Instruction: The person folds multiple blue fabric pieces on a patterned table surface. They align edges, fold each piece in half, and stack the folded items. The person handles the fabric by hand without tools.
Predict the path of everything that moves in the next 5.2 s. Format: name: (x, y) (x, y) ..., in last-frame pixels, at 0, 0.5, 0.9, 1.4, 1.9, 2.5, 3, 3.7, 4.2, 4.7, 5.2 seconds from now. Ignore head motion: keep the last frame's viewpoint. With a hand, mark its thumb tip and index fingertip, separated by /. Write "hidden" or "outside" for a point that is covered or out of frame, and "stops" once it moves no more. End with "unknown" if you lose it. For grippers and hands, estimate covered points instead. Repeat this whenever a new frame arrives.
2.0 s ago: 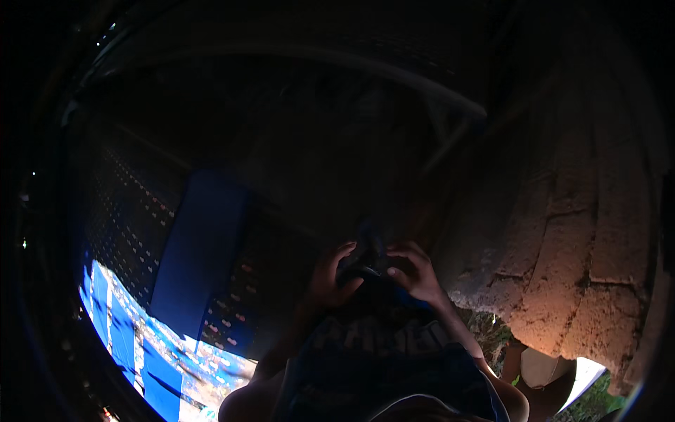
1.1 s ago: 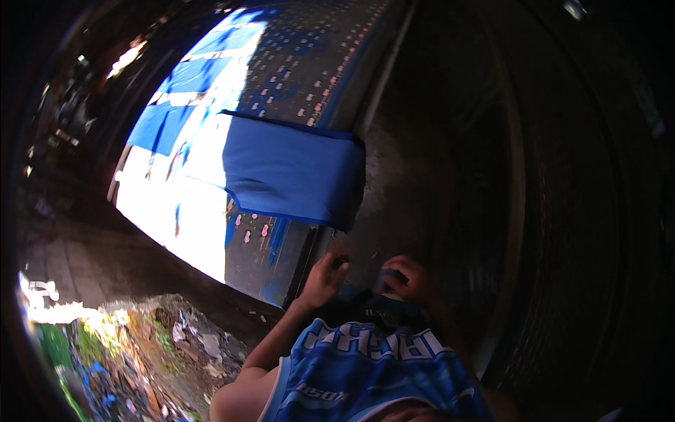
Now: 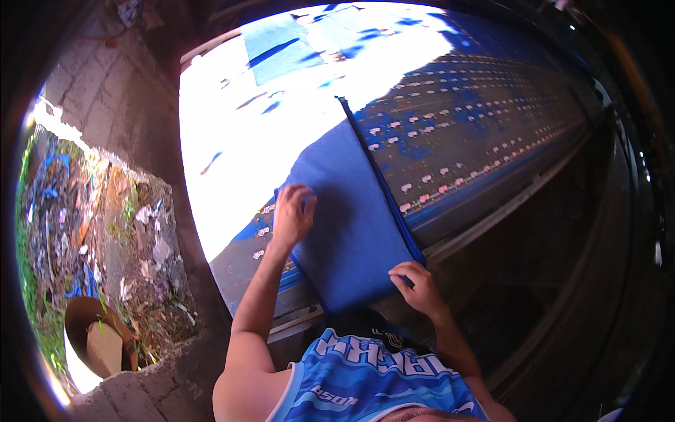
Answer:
stack of blue fabric pieces: (346, 216) (346, 216) (346, 216) (340, 204) (340, 208) (340, 206) (335, 208) (384, 232) (484, 289) (488, 251) (431, 155)
left hand: (312, 198)/(308, 189) (291, 130)/(278, 121) (291, 133)/(278, 122) (292, 131)/(279, 120) (293, 134)/(283, 124) (293, 135)/(286, 116) (277, 145)/(275, 131) (382, 260)/(371, 251) (551, 313)/(562, 300) (536, 262)/(535, 249) (371, 78)/(361, 74)
right hand: (392, 279)/(391, 275) (337, 161)/(335, 153) (309, 121)/(305, 109) (309, 120)/(302, 106) (315, 123)/(307, 115) (314, 121)/(304, 113) (330, 120)/(320, 114) (462, 197)/(464, 189) (581, 250)/(577, 245) (576, 210)/(572, 197) (424, 70)/(422, 64)

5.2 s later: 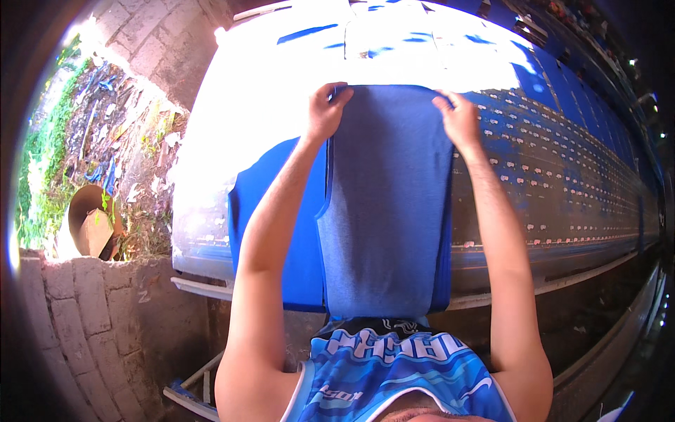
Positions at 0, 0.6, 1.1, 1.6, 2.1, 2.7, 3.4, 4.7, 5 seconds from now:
stack of blue fabric pieces: (386, 206) (385, 213) (387, 215) stops
left hand: (350, 92)/(344, 84) (374, 128)/(371, 118) (374, 128)/(371, 117) (376, 132)/(374, 121) (379, 136)/(374, 121) (377, 136)/(371, 124) (376, 136)/(368, 118) (375, 140)/(372, 125) (376, 133)/(369, 123)
right hand: (432, 97)/(436, 89) (398, 129)/(399, 119) (398, 129)/(400, 119) (399, 131)/(397, 120) (401, 131)/(394, 121) (397, 129)/(396, 123) (403, 139)/(399, 131) (405, 139)/(400, 132) (404, 136)/(399, 126)

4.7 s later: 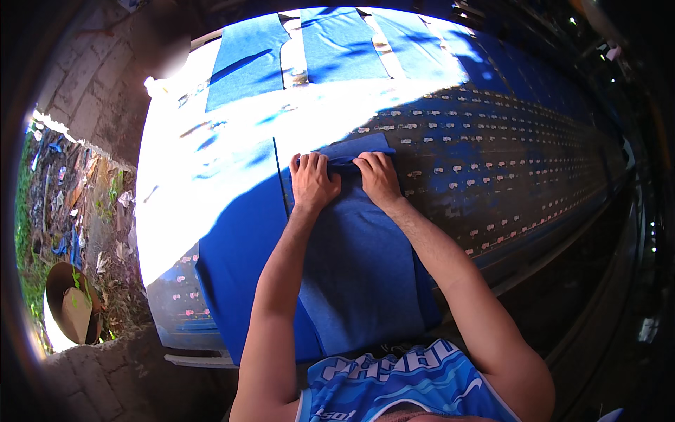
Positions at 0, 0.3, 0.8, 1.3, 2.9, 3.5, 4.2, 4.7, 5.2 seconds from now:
left hand: (331, 174)/(325, 158) (330, 167)/(321, 157) (329, 160)/(317, 152) (330, 160)/(319, 155) (327, 168)/(323, 160) (330, 171)/(322, 156) (334, 175)/(329, 168) stops
right hand: (362, 166)/(356, 160) (361, 164)/(354, 154) (359, 156)/(361, 140) (358, 157)/(362, 142) (361, 153)/(353, 142) (362, 155)/(355, 145) (369, 155)/(354, 141) (371, 155)/(358, 138) (367, 156)/(359, 154)

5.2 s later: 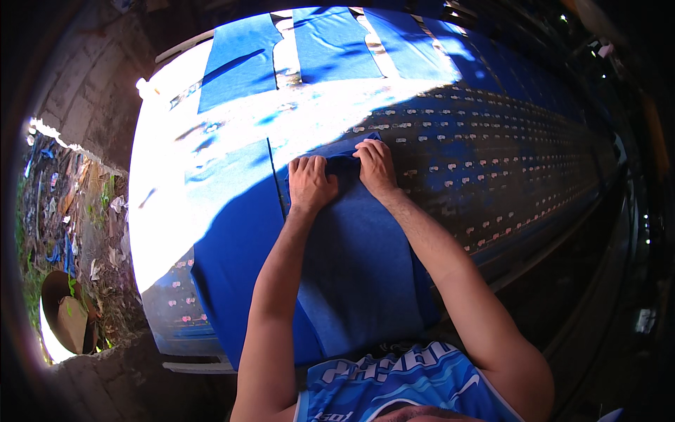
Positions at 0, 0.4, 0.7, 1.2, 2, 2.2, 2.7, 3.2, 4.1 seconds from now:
stack of blue fabric pieces: (359, 255) (353, 256) (352, 264) (390, 293) (488, 386) (497, 377) (520, 225) (491, 227) (491, 227)
single blue fabric piece: hidden (336, 155) (336, 155) (336, 155) (336, 155) (336, 155) (336, 155) (353, 245) (451, 335)
left hand: (327, 177)/(322, 162) (300, 185)/(302, 167) (295, 198)/(298, 186) (372, 342)/(380, 341) outside outside (555, 179)/(552, 152) (305, 150)/(288, 146) (450, 343)/(454, 326)
right hand: (362, 156)/(355, 154) (380, 159)/(373, 153) (390, 177)/(388, 164) (475, 276)/(491, 268) (569, 376)/(584, 369) (579, 363)/(591, 358) (591, 173)/(601, 167) (440, 177)/(441, 169) (424, 343)/(406, 332)

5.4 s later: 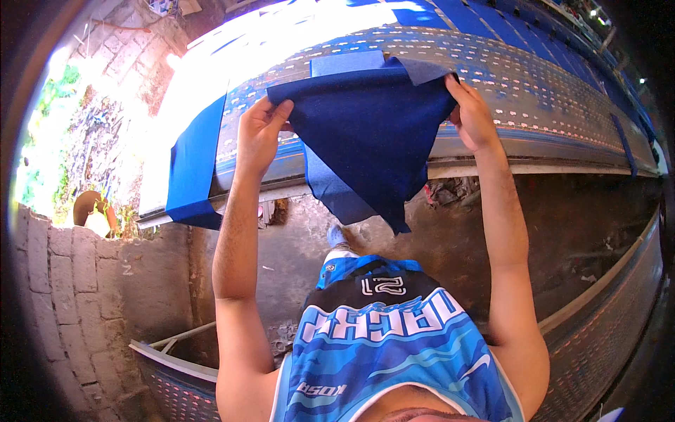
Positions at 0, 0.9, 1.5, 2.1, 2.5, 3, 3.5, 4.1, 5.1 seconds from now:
single blue fabric piece: (367, 137) (342, 180) (338, 200) (341, 211) (288, 66) (353, 111) (354, 107) (354, 108) hidden
left hand: (288, 103)/(295, 100) (269, 161)/(276, 154) (268, 214)/(256, 221) (252, 206)/(249, 202) (259, 26)/(259, 25) (318, 71)/(313, 72) (325, 70)/(316, 68) (325, 73)/(317, 69) (325, 86)/(326, 69)
right hand: (445, 78)/(428, 77) (408, 145)/(407, 153) (382, 192)/(395, 204) (400, 199)/(402, 194) (417, 3)/outside (375, 65)/(383, 71) (381, 67)/(384, 67) (375, 67)/(377, 58) (380, 65)/(378, 58)

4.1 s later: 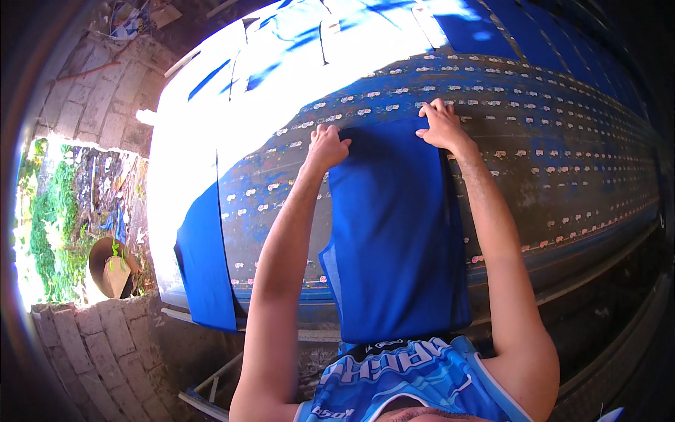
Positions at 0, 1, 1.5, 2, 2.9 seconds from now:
stack of blue fabric pieces: (397, 232) (399, 243) (372, 323) outside (251, 258)
left hand: (347, 141)/(335, 130) (352, 190)/(353, 169) (267, 318)/(217, 350) outside (183, 152)/(181, 138)
right hand: (419, 131)/(423, 114) (429, 131)/(426, 120) (540, 147)/(571, 124) unknown

